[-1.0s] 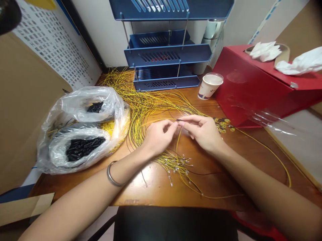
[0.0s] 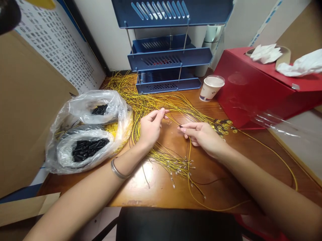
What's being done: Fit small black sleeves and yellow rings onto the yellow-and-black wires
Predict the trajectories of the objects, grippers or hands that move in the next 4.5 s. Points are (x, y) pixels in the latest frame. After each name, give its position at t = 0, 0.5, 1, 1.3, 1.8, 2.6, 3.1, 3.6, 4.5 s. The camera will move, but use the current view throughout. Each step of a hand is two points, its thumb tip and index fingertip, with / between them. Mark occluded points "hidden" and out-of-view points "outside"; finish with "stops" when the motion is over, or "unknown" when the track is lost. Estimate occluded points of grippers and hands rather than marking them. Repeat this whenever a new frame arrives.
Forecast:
small black sleeve: (180, 126) (181, 129) (183, 122) (179, 127) (179, 127) (177, 131) (179, 133) (178, 131) (179, 130)
yellow-and-black wire: (211, 210) (208, 209) (204, 200) (200, 206) (206, 190) (203, 189) (206, 169) (208, 160) (207, 170)
left hand: (165, 109)/(170, 113) (151, 102)/(157, 107) (158, 109)/(163, 109) (178, 123)/(180, 129) (174, 116)/(176, 116) (175, 118)/(174, 130) (158, 108)/(158, 122) (180, 123)/(182, 136) (181, 123)/(183, 134)
right hand: (178, 129)/(178, 132) (179, 132)/(179, 135) (183, 124)/(180, 129) (177, 129)/(175, 137) (179, 130)/(177, 135) (177, 133)/(175, 139) (179, 137)/(182, 148) (177, 132)/(177, 142) (179, 131)/(179, 141)

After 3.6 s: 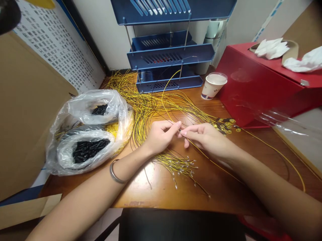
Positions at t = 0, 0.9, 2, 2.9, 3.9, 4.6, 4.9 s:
yellow-and-black wire: (211, 161) (210, 171) (199, 176) (198, 173) (196, 160) (194, 157) (192, 156)
left hand: (182, 123)/(184, 136) (183, 122)/(184, 133) (156, 104)/(163, 105) (182, 123)/(176, 135) (182, 124)/(180, 133) (172, 114)/(170, 126) (179, 119)/(175, 132)
right hand: (179, 132)/(179, 142) (181, 131)/(181, 141) (182, 140)/(184, 147) (179, 137)/(185, 147) (180, 133)/(182, 141) stops

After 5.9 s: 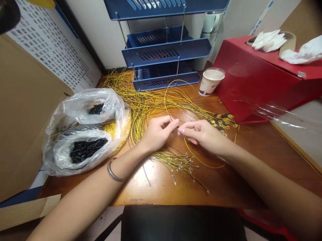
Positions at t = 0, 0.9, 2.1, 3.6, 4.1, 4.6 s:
yellow-and-black wire: (188, 147) (189, 142) (186, 145) (185, 138) (173, 119) (172, 117)
left hand: (181, 121)/(176, 133) (177, 118)/(173, 133) (173, 113)/(170, 126) (179, 119)/(178, 126) (172, 111)/(171, 120) (180, 123)/(181, 122)

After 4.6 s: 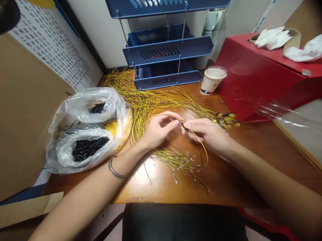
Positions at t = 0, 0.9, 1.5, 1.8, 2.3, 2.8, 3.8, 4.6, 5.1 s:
small black sleeve: (183, 125) (184, 122) (184, 122) (184, 122) (184, 124) (179, 120) (174, 114) (174, 113) (179, 112)
yellow-and-black wire: (174, 116) (173, 115) (172, 115) (173, 115) (171, 115) (175, 113) (170, 109) (171, 108) (174, 108)
left hand: (182, 122)/(183, 121) (180, 120)/(183, 120) (180, 120)/(183, 121) (180, 121)/(184, 122) (180, 120)/(182, 123) (172, 108)/(174, 111) (165, 101)/(169, 107) (168, 103)/(171, 108) (177, 108)/(178, 120)
right hand: (184, 126)/(183, 135) (185, 122)/(186, 130) (185, 122)/(186, 129) (185, 122)/(186, 130) (183, 123)/(185, 131) (179, 118)/(181, 126) (174, 114)/(175, 121) (175, 114)/(177, 120) (178, 115)/(181, 123)

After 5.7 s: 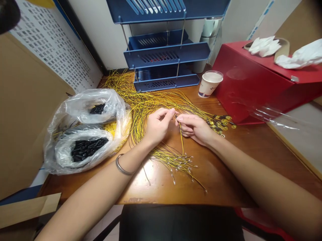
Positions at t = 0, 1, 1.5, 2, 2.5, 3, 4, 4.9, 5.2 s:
small black sleeve: (177, 116) (179, 110) (177, 110) (178, 110) (179, 108) (180, 107) (182, 106) (181, 107) (179, 110)
yellow-and-black wire: (172, 109) (168, 104) (167, 104) (167, 104) (168, 103) (168, 102) (170, 101) (170, 101) (168, 104)
left hand: (176, 110)/(179, 117) (179, 117)/(179, 109) (180, 117)/(177, 109) (180, 116)/(180, 121) stops
right hand: (177, 119)/(180, 125) (179, 112)/(180, 116) (179, 113)/(176, 115) (179, 113)/(175, 115) (179, 112)/(174, 113) (180, 110)/(175, 111) (183, 108)/(178, 110) (181, 109)/(176, 112) (179, 111)/(175, 113)

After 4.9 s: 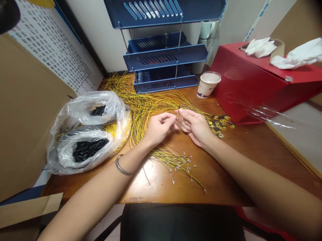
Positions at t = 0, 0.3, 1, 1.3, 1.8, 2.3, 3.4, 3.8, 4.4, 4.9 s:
small black sleeve: (179, 108) (177, 111) (176, 117) (173, 119) (174, 120) (173, 121) (175, 124) (174, 124) (179, 114) (177, 115)
yellow-and-black wire: (168, 102) (167, 105) (167, 112) (166, 114) (165, 114) (165, 114) (165, 114) (164, 114) (165, 94) (164, 101)
left hand: (178, 117)/(179, 120) (179, 116)/(179, 119) (177, 113)/(173, 125) (170, 111)/(169, 126) (176, 113)/(172, 128) (176, 112)/(173, 129) (177, 113)/(173, 129) (174, 112)/(169, 130) (176, 115)/(175, 127) (177, 117)/(177, 122)
right hand: (179, 110)/(175, 113) (177, 112)/(174, 114) (176, 116)/(177, 121) (174, 120)/(176, 126) (173, 118)/(178, 127) (172, 120)/(178, 129) (174, 119)/(176, 128) (173, 121)/(177, 129) (178, 111)/(180, 119) (177, 113)/(175, 116)

